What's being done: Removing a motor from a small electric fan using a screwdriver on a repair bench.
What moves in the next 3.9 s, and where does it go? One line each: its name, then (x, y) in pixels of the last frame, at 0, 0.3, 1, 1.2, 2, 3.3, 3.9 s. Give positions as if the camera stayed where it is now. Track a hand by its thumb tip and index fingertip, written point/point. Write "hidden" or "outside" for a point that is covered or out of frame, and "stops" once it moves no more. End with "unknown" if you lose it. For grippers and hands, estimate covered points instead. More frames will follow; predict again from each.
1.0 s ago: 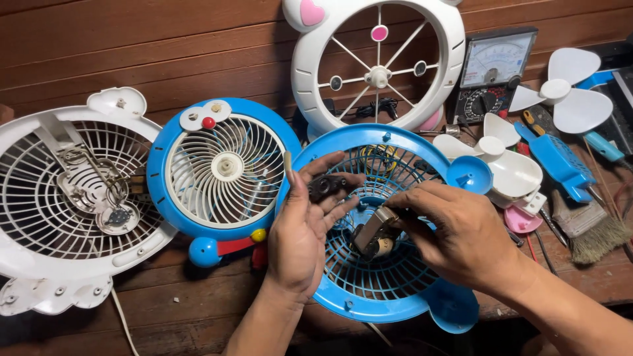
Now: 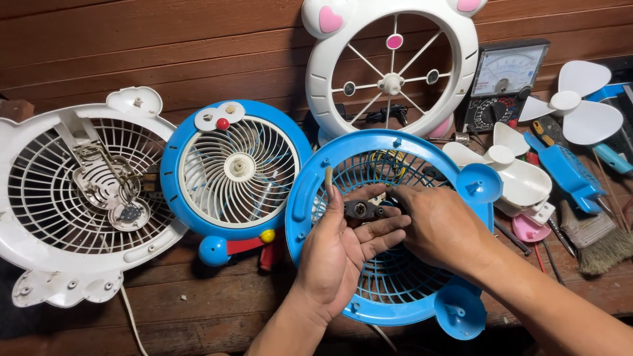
blue fan grille housing: (388, 226) (388, 226) (388, 221) (389, 220) (388, 220) (351, 182) (350, 187)
black motor bearing bracket: (363, 211) (369, 214) (384, 222) (384, 221) (385, 223) (365, 214) (364, 215)
metal fan motor stator: (388, 205) (390, 220) (390, 208) (390, 207) (390, 208) (358, 179) (356, 182)
left hand: (329, 186)/(383, 191) (384, 208)/(381, 184) (410, 240)/(375, 189) (411, 240)/(373, 187) (409, 242)/(378, 191) (402, 234)/(354, 185) (395, 231)/(354, 186)
right hand: (407, 222)/(389, 202) (417, 217)/(401, 188) (467, 187)/(476, 146) (468, 186)/(480, 145) (447, 194)/(453, 185) (423, 166)/(435, 157) (439, 174)/(454, 153)

